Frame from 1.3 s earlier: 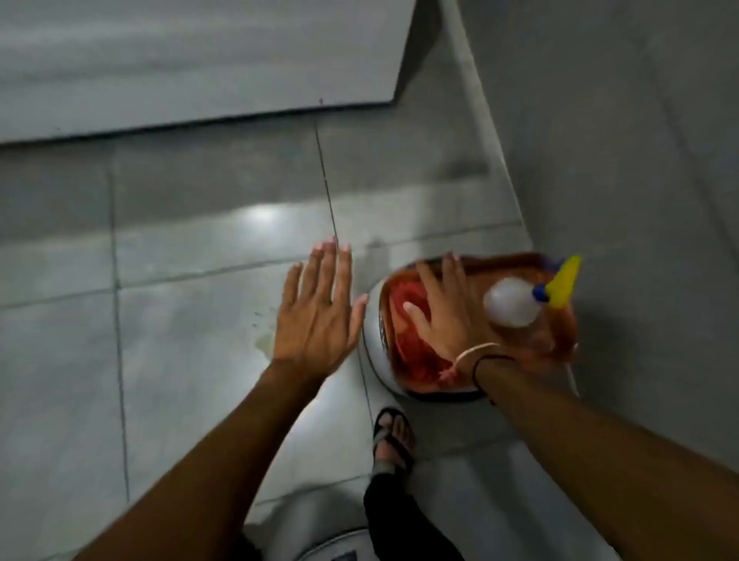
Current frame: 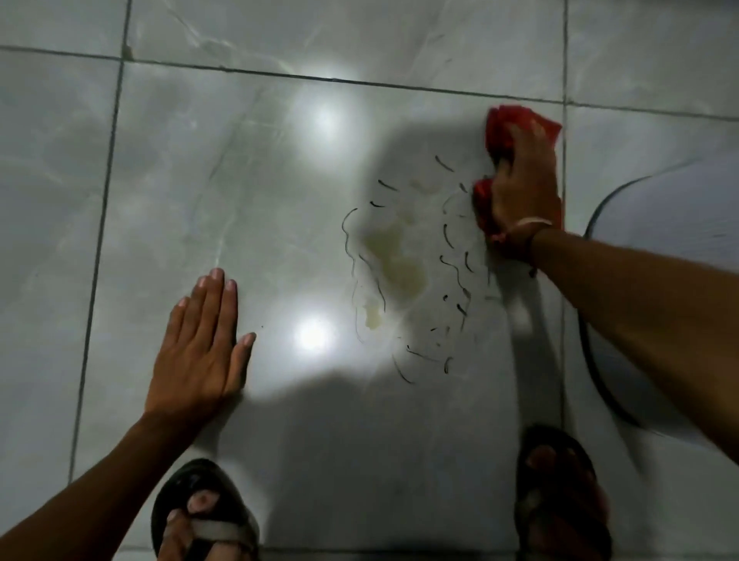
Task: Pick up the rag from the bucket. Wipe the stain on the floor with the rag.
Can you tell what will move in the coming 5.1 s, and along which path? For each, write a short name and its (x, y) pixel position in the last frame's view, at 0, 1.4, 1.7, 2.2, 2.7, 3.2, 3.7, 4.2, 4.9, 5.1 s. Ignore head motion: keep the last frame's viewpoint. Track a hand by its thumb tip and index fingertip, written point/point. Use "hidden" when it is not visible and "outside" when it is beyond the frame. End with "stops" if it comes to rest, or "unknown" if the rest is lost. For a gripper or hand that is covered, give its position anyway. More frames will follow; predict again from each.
red rag: (517, 171) (355, 343) (401, 172) (443, 159) (406, 244) (444, 355) (484, 202) (473, 260) (432, 396) (463, 207)
right hand: (507, 160)/(511, 122) (344, 351)/(315, 343) (365, 169)/(364, 138) (407, 154)/(414, 120) (376, 254)/(363, 219) (413, 368)/(399, 329) (453, 196)/(466, 160) (451, 255)/(448, 220) (401, 411)/(387, 368) (432, 203)/(439, 168)

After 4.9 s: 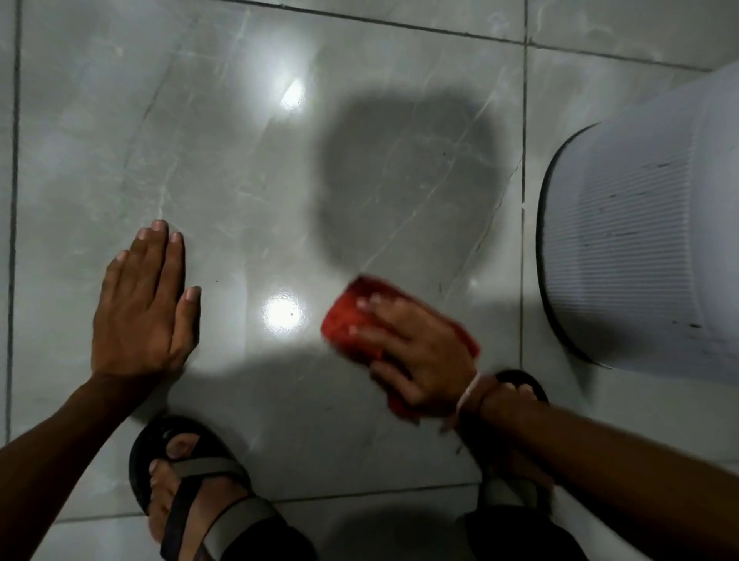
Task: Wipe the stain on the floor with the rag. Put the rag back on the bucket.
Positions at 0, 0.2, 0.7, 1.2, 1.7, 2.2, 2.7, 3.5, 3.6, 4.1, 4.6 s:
red rag: (397, 341) (423, 147) (317, 379) (440, 155) (351, 139) (356, 358) (429, 143) (356, 244) (377, 314) (664, 393) outside
left hand: (186, 289)/(163, 234) (185, 288)/(163, 232) (186, 288)/(164, 232) (185, 285)/(163, 233) (185, 288)/(162, 237) (187, 286)/(164, 235) (186, 285)/(163, 234) (181, 283)/(160, 229) (194, 285)/(169, 232) (360, 214)/(260, 121) outside
right hand: (367, 359)/(352, 318) (392, 146)/(398, 110) (304, 412)/(276, 388) (408, 153)/(426, 107) (330, 149)/(306, 114) (368, 379)/(330, 373) (403, 129)/(425, 89) (343, 262)/(324, 222) (369, 327)/(340, 293) (686, 414)/(606, 274) outside

